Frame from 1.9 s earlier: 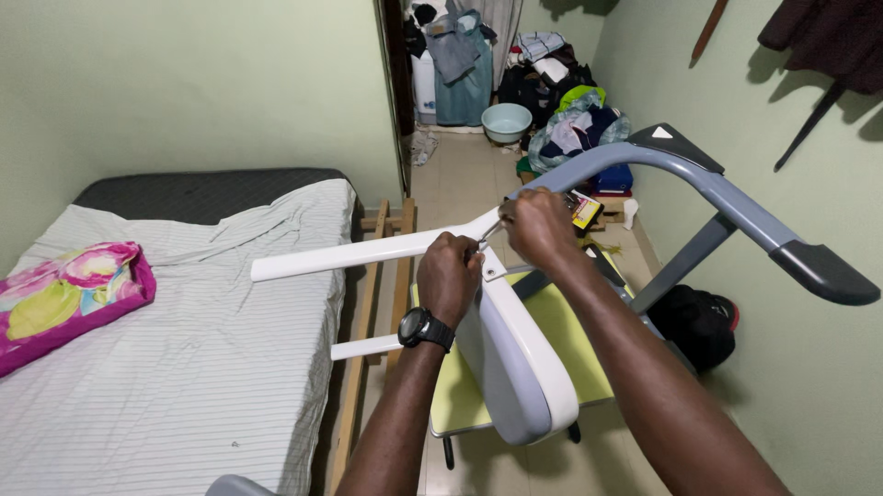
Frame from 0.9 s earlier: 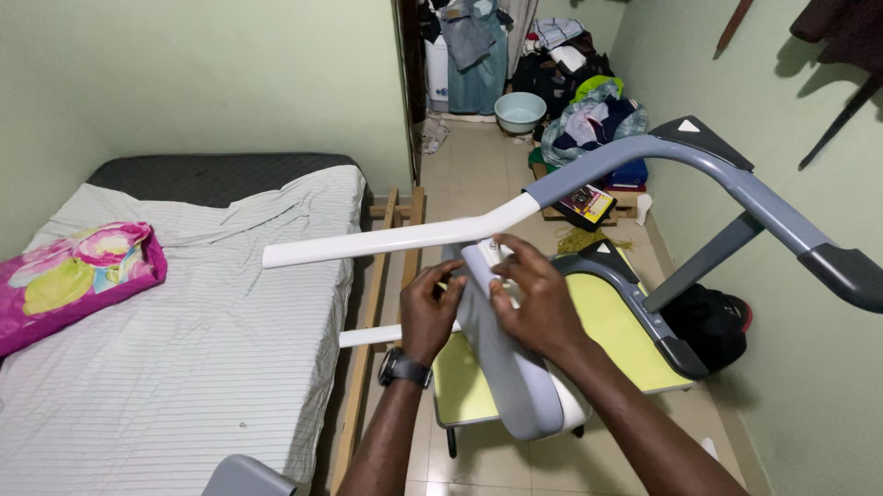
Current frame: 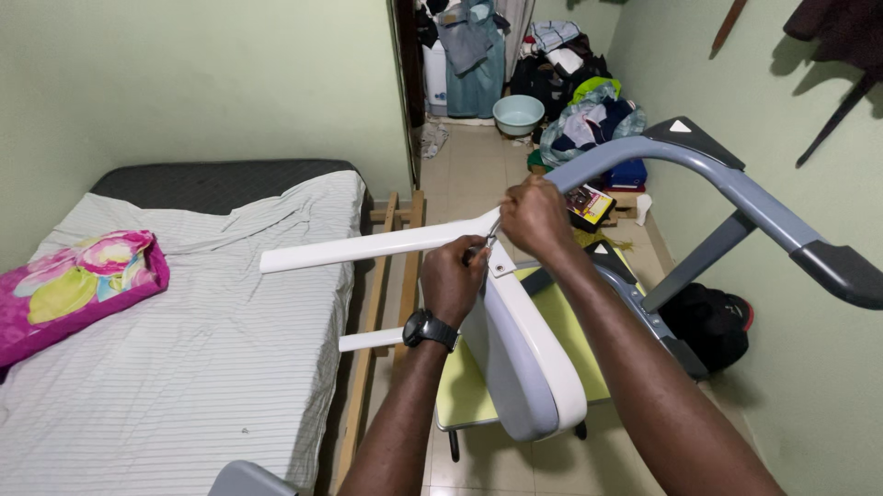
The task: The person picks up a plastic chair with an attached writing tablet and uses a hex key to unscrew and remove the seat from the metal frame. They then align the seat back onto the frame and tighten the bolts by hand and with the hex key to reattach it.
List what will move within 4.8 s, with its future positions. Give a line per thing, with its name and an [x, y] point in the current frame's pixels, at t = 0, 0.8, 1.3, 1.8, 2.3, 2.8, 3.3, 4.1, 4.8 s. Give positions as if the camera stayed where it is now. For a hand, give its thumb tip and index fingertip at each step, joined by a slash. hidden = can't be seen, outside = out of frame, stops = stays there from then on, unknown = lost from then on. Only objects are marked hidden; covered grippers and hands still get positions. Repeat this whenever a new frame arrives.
silver L-shaped hex key: [494, 227] [502, 238] [508, 247] [494, 226] [503, 233] [512, 242] [496, 240] [496, 234] [490, 242]
left hand: [486, 253]/[482, 241] [447, 283]/[448, 270] [488, 258]/[483, 241] [489, 251]/[479, 248] [449, 280]/[449, 270] [478, 260]/[476, 241] [488, 252]/[480, 241] [488, 251]/[475, 249] [490, 251]/[476, 250]
right hand: [505, 208]/[509, 200] [453, 260]/[456, 254] [517, 256]/[526, 248] [494, 213]/[512, 214] [453, 250]/[452, 246] [520, 254]/[522, 242] [509, 246]/[515, 247] [508, 233]/[507, 223] [500, 244]/[500, 237]

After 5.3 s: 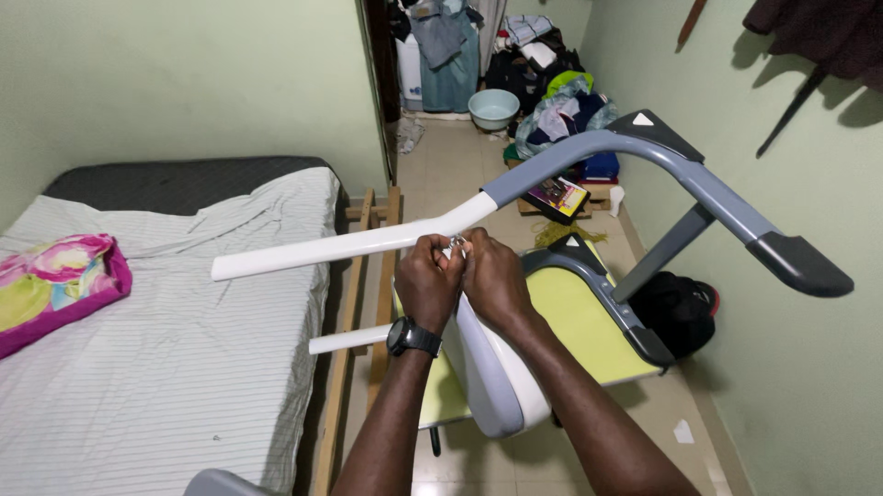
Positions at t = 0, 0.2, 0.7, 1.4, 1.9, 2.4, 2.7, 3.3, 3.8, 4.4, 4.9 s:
silver L-shaped hex key: [458, 241] [458, 239] [459, 233] [465, 229] [464, 233] [451, 239] [457, 231] [460, 235] [448, 238] [438, 238] [440, 235]
left hand: [458, 249]/[448, 250] [460, 244]/[449, 244] [456, 245]/[447, 243] [452, 254]/[433, 246] [450, 256]/[423, 247] [456, 268]/[410, 210] [463, 263]/[420, 211] [461, 267]/[424, 215] [464, 272]/[425, 216] [447, 274]/[426, 213] [450, 271]/[426, 211]
right hand: [465, 244]/[467, 243] [466, 239]/[466, 237] [470, 228]/[468, 225] [448, 238]/[459, 241] [446, 249]/[458, 246] [445, 247]/[463, 242] [452, 238]/[465, 234] [449, 249]/[463, 245] [449, 242]/[464, 238] stops

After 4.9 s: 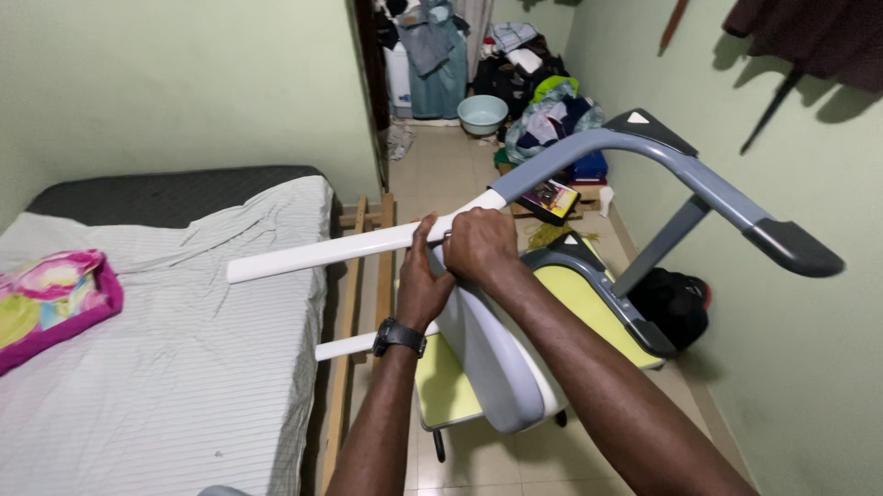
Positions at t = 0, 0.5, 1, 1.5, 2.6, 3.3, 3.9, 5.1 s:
silver L-shaped hex key: [446, 236] [445, 235] [452, 240] [458, 245] [501, 211] [456, 193] [239, 375] hidden
small silver bolt: hidden hidden hidden hidden [509, 210] [449, 192] [171, 402] [240, 469]
left hand: [457, 271]/[432, 211] [461, 272]/[431, 216] [443, 274]/[427, 225] [461, 301]/[446, 220] [468, 283]/[449, 214] [447, 199]/[438, 188] [177, 412]/[173, 408] [233, 471]/[233, 470]
right hand: [455, 240]/[465, 239] [449, 238]/[462, 242] [453, 248]/[470, 235] [451, 249]/[470, 242] [512, 212]/[500, 220] [466, 189]/[457, 199] [242, 376]/[231, 385] unknown

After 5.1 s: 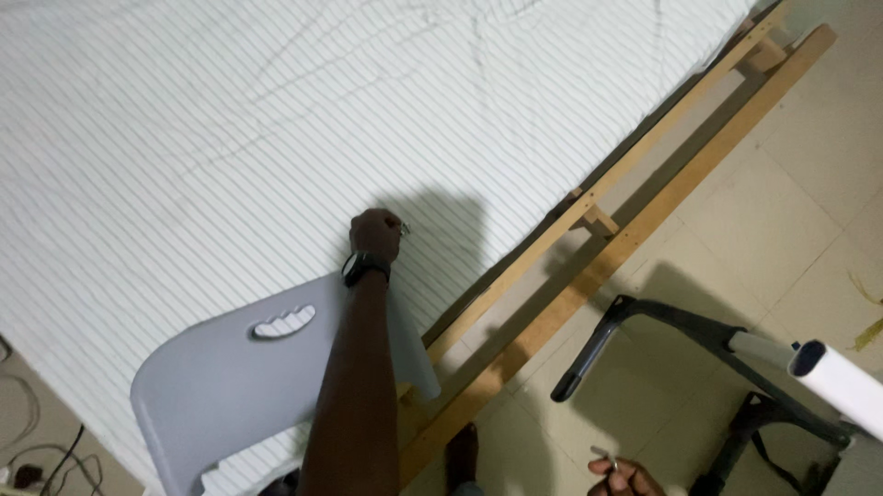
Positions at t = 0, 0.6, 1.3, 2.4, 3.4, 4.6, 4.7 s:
silver L-shaped hex key: hidden [633, 289] hidden hidden outside outside outside
left hand: [396, 224]/[396, 222] [451, 201]/[468, 191] unknown

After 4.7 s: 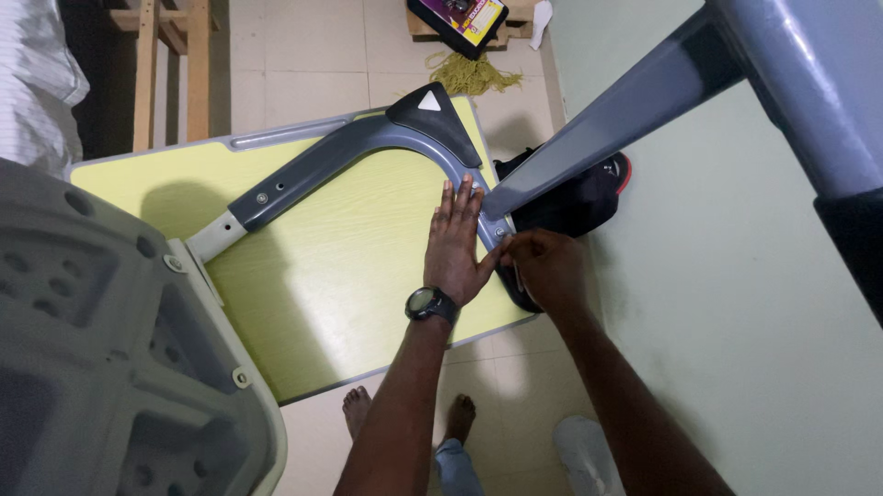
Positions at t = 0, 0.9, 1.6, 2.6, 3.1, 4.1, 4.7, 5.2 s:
silver L-shaped hex key: [515, 267] [501, 265] [499, 261] [500, 243] [500, 247] [515, 242] [514, 238] [515, 221]
left hand: [510, 240]/[476, 187] [501, 244]/[477, 187] [499, 249]/[478, 189] [485, 250]/[482, 187] [487, 257]/[480, 187] [510, 280]/[481, 187] [510, 276]/[479, 187] [501, 240]/[497, 224]
right hand: [513, 241]/[509, 246] [502, 232]/[502, 243] [506, 232]/[504, 241] [487, 248]/[505, 246] [490, 256]/[515, 249] [509, 269]/[523, 252] [537, 251]/[532, 241] [531, 208]/[541, 203]

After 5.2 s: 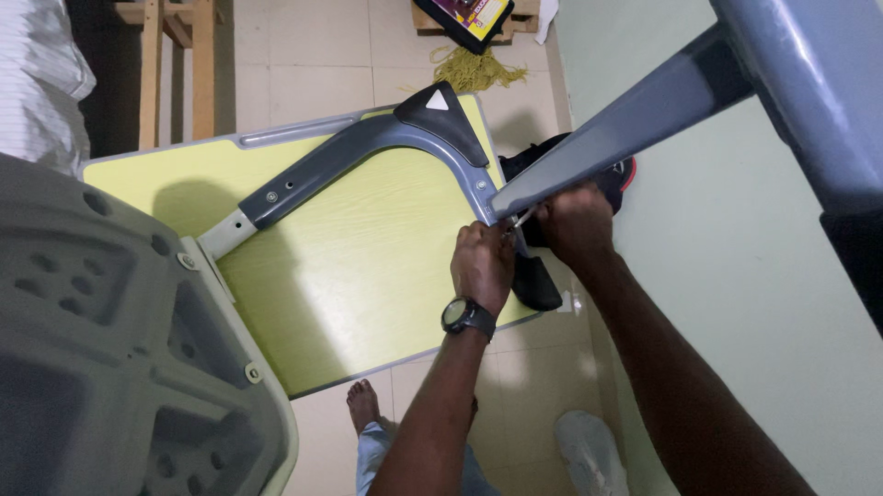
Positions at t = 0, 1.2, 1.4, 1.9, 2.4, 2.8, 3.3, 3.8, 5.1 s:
silver L-shaped hex key: [523, 219] [538, 228] [535, 230] [537, 237] [508, 294] [490, 303] [494, 314] stops
left hand: [509, 238]/[504, 223] [506, 241]/[504, 224] [507, 244]/[504, 225] [504, 245]/[500, 230] [496, 239]/[505, 226] [505, 238]/[499, 226] [498, 250]/[503, 224] [501, 264]/[500, 232] [496, 262]/[500, 223]
right hand: [538, 207]/[548, 201] [556, 211]/[553, 214] [556, 220]/[553, 221] [558, 239]/[552, 237] [534, 303]/[534, 299] [498, 316]/[505, 312] [524, 264]/[520, 245] [512, 259]/[509, 227] [517, 267]/[512, 233]

